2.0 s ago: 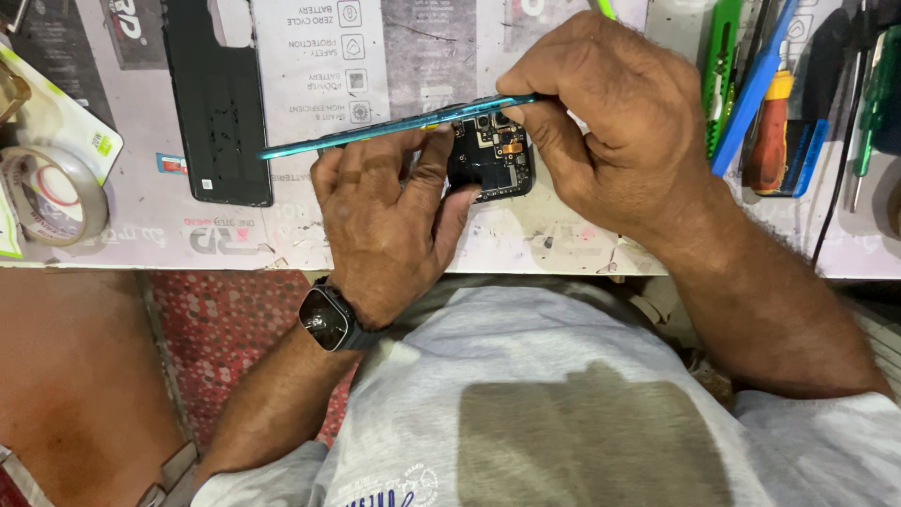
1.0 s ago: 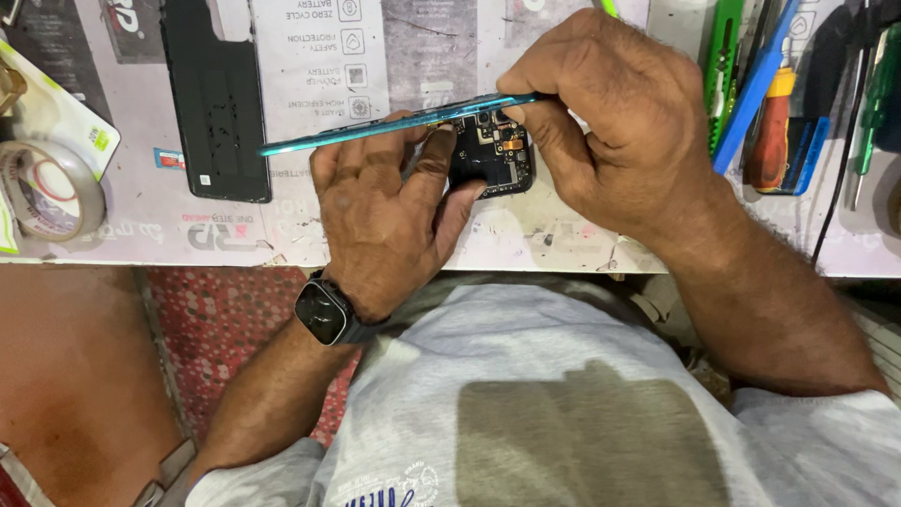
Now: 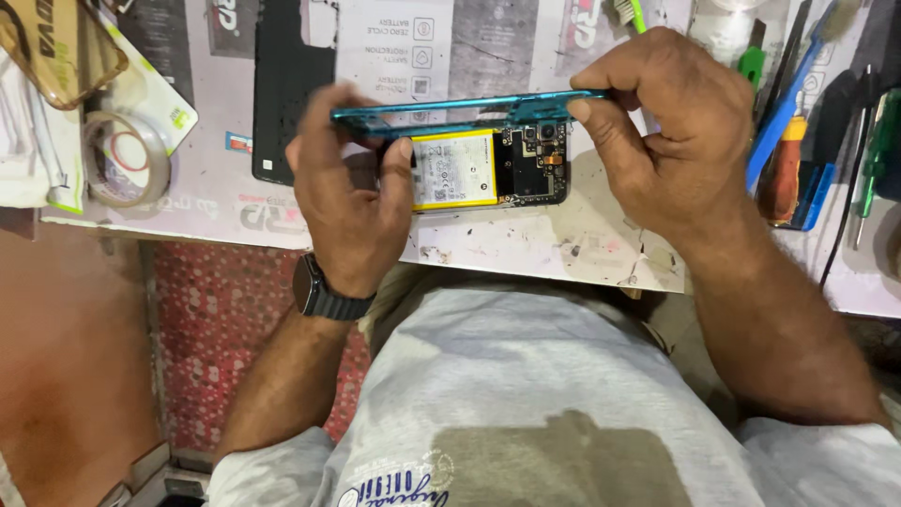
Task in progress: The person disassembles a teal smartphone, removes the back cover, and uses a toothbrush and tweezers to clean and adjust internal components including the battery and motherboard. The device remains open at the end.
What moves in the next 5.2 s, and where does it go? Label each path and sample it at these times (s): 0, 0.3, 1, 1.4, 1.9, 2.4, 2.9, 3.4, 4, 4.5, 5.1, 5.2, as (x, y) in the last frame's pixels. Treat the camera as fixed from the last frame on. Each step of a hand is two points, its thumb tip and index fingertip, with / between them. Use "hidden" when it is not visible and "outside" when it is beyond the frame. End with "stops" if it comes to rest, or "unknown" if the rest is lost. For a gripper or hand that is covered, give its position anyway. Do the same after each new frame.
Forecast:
left hand: (401, 145)/(346, 87) (404, 177)/(358, 162) (486, 179)/(492, 160) (495, 177)/(470, 152) (495, 177)/(483, 150) (491, 167)/(465, 113) (498, 167)/(479, 132) (498, 165)/(491, 135) (488, 153)/(494, 128) (478, 159)/(493, 127) stops
right hand: (577, 89)/(591, 92) (585, 89)/(597, 92) (577, 94)/(591, 96) (571, 96)/(581, 92) (567, 95)/(581, 89) (561, 102)/(580, 96) (568, 100)/(578, 96) (564, 105)/(576, 100) (561, 100)/(577, 98) stops

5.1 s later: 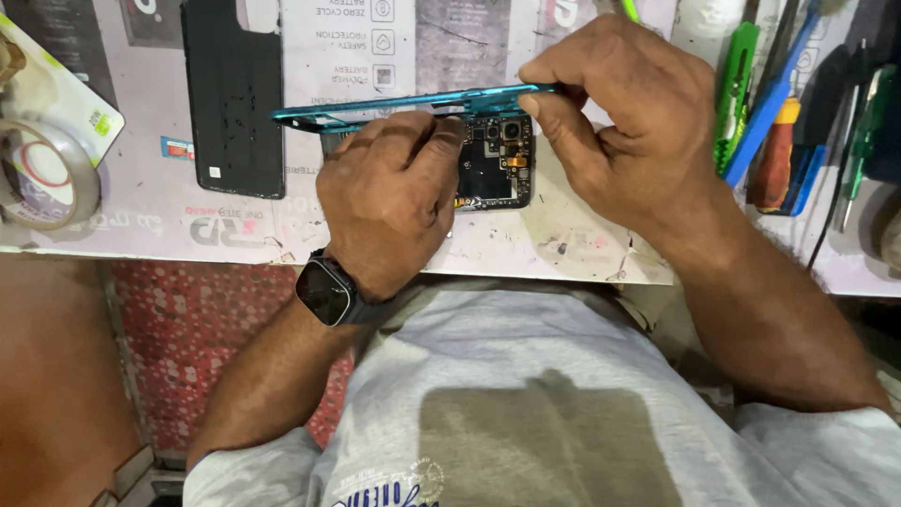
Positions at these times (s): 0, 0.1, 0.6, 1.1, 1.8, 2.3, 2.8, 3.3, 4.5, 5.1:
teal phone frame: (414, 108) (415, 109) (414, 109) (414, 109) (406, 106) (403, 100) (405, 100) (404, 101) (406, 94) (390, 98)
left hand: (447, 158)/(457, 121) (448, 156)/(456, 123) (450, 162)/(456, 125) (458, 161)/(454, 129) (479, 179)/(450, 120) (480, 176)/(448, 121) (483, 175)/(451, 121) (487, 175)/(454, 125) (499, 190)/(456, 143) (502, 201)/(453, 129)
right hand: (534, 86)/(549, 88) (530, 87)/(545, 90) (529, 87)/(544, 85) (520, 94)/(541, 91) (516, 96)/(534, 85) (513, 90)/(527, 76) (513, 91)/(527, 77) (509, 92)/(522, 78) (501, 95)/(515, 58) (494, 93)/(504, 65)

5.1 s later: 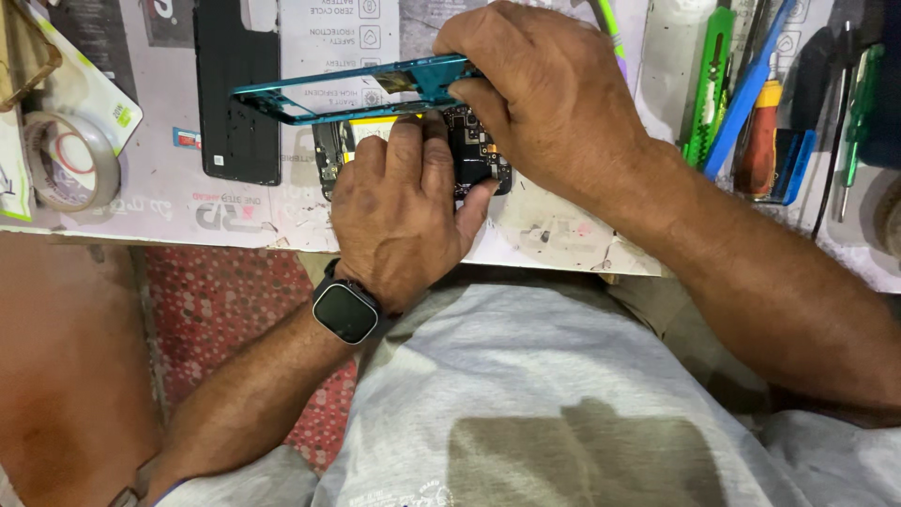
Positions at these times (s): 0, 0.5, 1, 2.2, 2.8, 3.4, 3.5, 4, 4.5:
teal phone frame: (360, 90) (379, 80) (379, 86) (375, 83) (381, 80) (391, 71) (406, 81) (427, 71) (428, 71)
left hand: (485, 193)/(432, 122) (479, 187)/(429, 116) (476, 187)/(429, 113) (482, 181)/(437, 125) (493, 199)/(435, 124) (358, 124)/(347, 70) (349, 108)/(364, 74) (380, 117)/(416, 43) (413, 108)/(406, 48)
right hand: (463, 84)/(464, 54) (480, 73)/(482, 47) (477, 74)/(483, 51) (473, 73)/(477, 44) (480, 66)/(488, 52) (487, 57)/(491, 14) (548, 78)/(548, 5) outside (880, 216)/outside

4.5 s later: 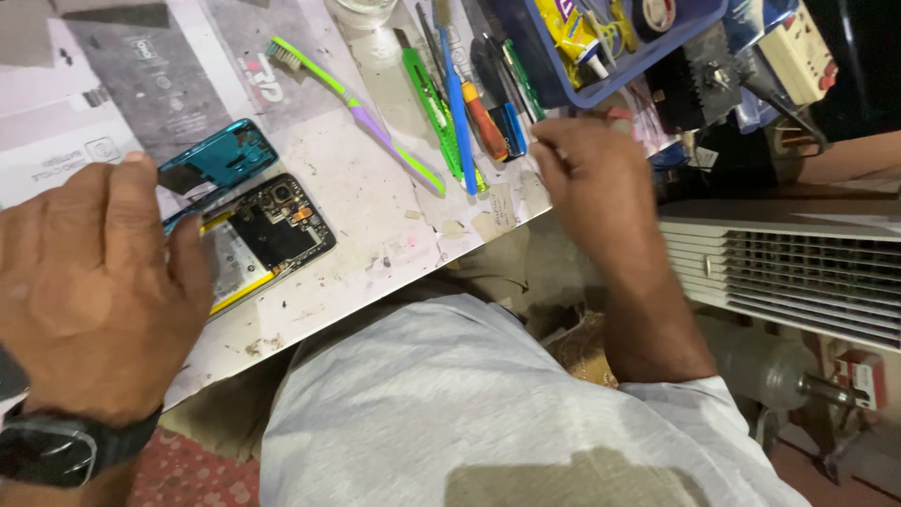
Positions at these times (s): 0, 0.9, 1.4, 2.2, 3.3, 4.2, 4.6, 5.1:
teal phone frame: (169, 183) (167, 188) (139, 205) (150, 213) (161, 217) (193, 220) (195, 217) (181, 207)
metal tweezers: (434, 59) (532, 57) (613, 55) (388, 177) (373, 196) (379, 226) (442, 112) (340, 119)
left hand: (174, 219)/(133, 173) (184, 218)/(131, 167) (132, 227)/(113, 187) (118, 227)/(128, 211) (162, 253)/(159, 227) (202, 270)/(207, 254) (203, 273)/(206, 266) (209, 267)/(209, 250)
right hand: (536, 146)/(539, 126) (468, 106)/(492, 106) (541, 107)/(517, 72) (275, 216)/(260, 193) (251, 232)/(245, 220) (261, 256)/(249, 241) (303, 139)/(272, 116) (264, 156)/(275, 150)

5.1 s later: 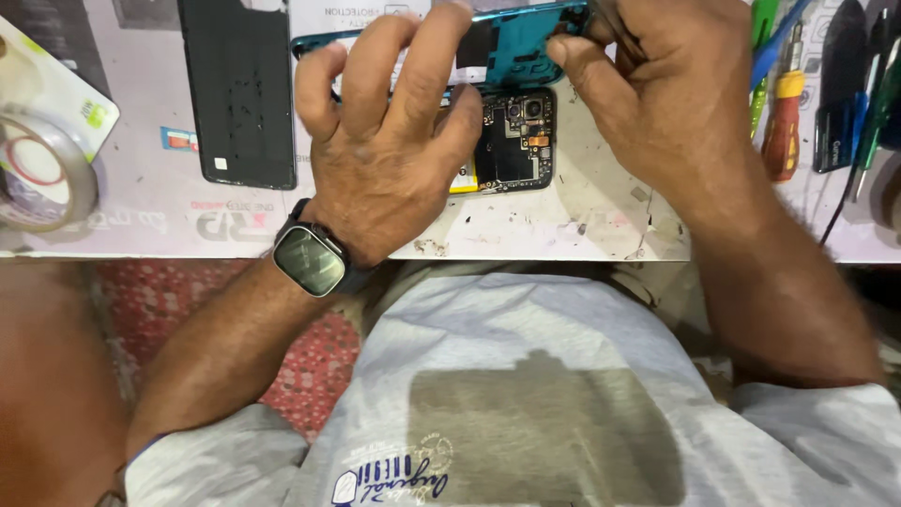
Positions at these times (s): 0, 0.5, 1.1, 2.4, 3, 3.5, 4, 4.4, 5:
teal phone frame: (453, 49) (444, 42) (440, 41) (438, 51) (431, 47) (441, 65) (437, 78) (436, 78) (443, 84)
metal tweezers: (614, 25) (594, 21) (578, 46) (573, 40) (568, 21) (580, 38) (578, 37) (580, 36) (497, 149)
left hand: (438, 127)/(449, 111) (446, 122)/(457, 98) (456, 114)/(460, 82) (483, 135)/(470, 96) (476, 139)/(461, 96) (464, 140)/(461, 114) (448, 165)/(451, 137) (450, 167)/(453, 139) (448, 157)/(456, 129)
right hand: (565, 36)/(585, 37) (571, 45)/(577, 5) (541, 46)/(576, 35) (532, 57)/(563, 45) (521, 60)/(554, 16) (532, 69)/(559, 47) (534, 65)/(559, 51) (542, 70)/(563, 40) (491, 128)/(495, 96)

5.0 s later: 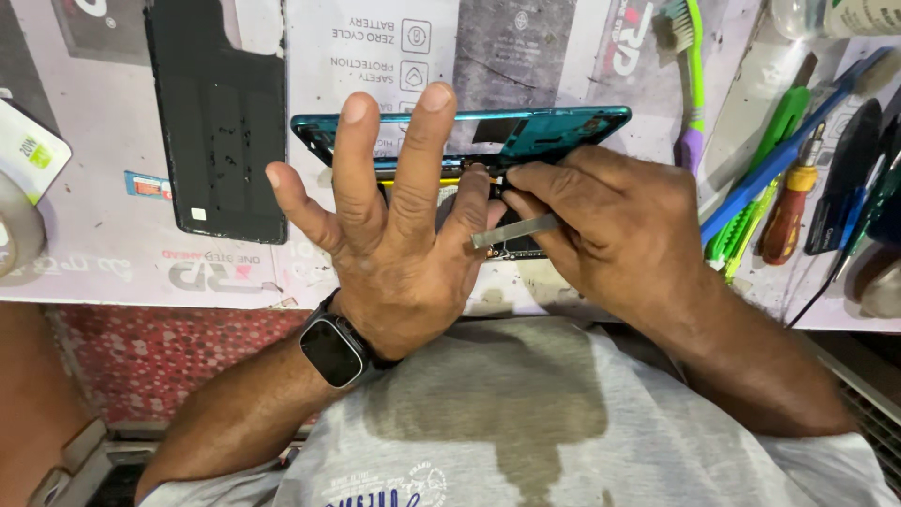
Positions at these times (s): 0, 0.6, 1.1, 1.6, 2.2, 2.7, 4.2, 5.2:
teal phone frame: (462, 137) (468, 134) (463, 143) (464, 145) (468, 144) (465, 142) (446, 147) (458, 141)
metal tweezers: (518, 230) (499, 237) (498, 245) (503, 257) (504, 258) (575, 271) (591, 136) (594, 137)
left hand: (462, 218)/(472, 186) (461, 217)/(475, 189) (469, 219)/(475, 175) (441, 221)/(471, 200) (437, 220)/(467, 207) (446, 225)/(463, 214) (456, 230)/(458, 213) (472, 200)/(484, 191)
right hand: (513, 201)/(521, 173) (507, 211)/(505, 171) (515, 214)/(505, 176) (514, 201)/(508, 175) (510, 207)/(506, 179) (570, 206)/(565, 186) (568, 145)/(593, 137) (572, 150)/(599, 132)

